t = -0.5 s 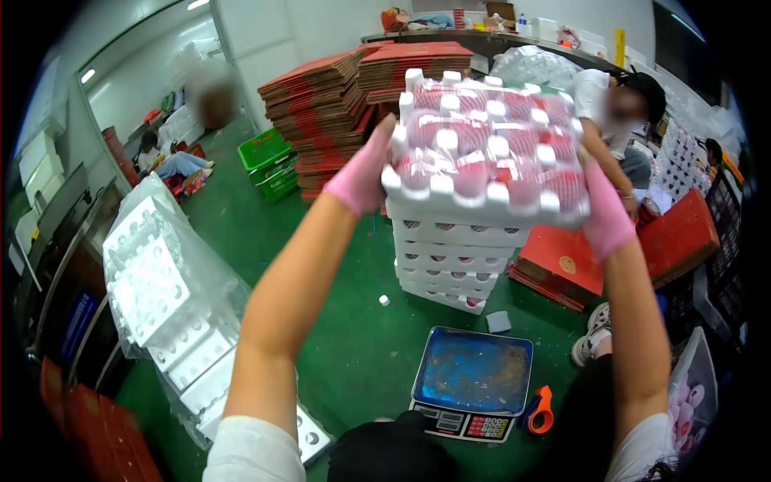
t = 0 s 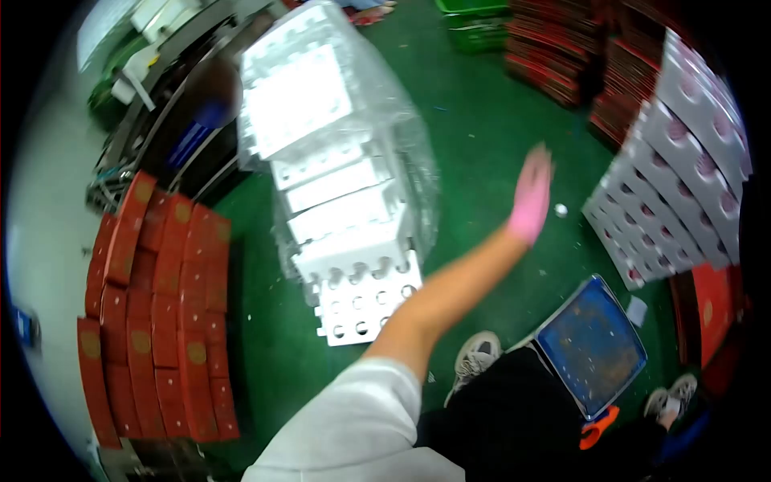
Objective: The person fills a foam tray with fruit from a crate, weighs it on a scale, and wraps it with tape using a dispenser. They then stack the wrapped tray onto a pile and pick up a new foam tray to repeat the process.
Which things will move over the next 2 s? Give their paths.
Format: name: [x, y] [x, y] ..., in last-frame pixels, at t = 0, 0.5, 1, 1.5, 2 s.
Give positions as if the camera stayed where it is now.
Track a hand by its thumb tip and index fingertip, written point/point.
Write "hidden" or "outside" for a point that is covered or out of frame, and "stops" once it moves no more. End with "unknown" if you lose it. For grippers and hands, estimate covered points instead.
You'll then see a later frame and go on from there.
empty white foam tray: [367, 301] [361, 309] [327, 381] outside [272, 465]
left hand: [542, 161]/[541, 146] [399, 342]/[404, 319] [333, 364]/[319, 320] [277, 462]/[278, 388] [303, 450]/[293, 379]
right hand: [724, 326]/[717, 314] [556, 435]/[560, 421] [555, 433]/[561, 422] outside/[326, 475] [300, 421]/[317, 359]

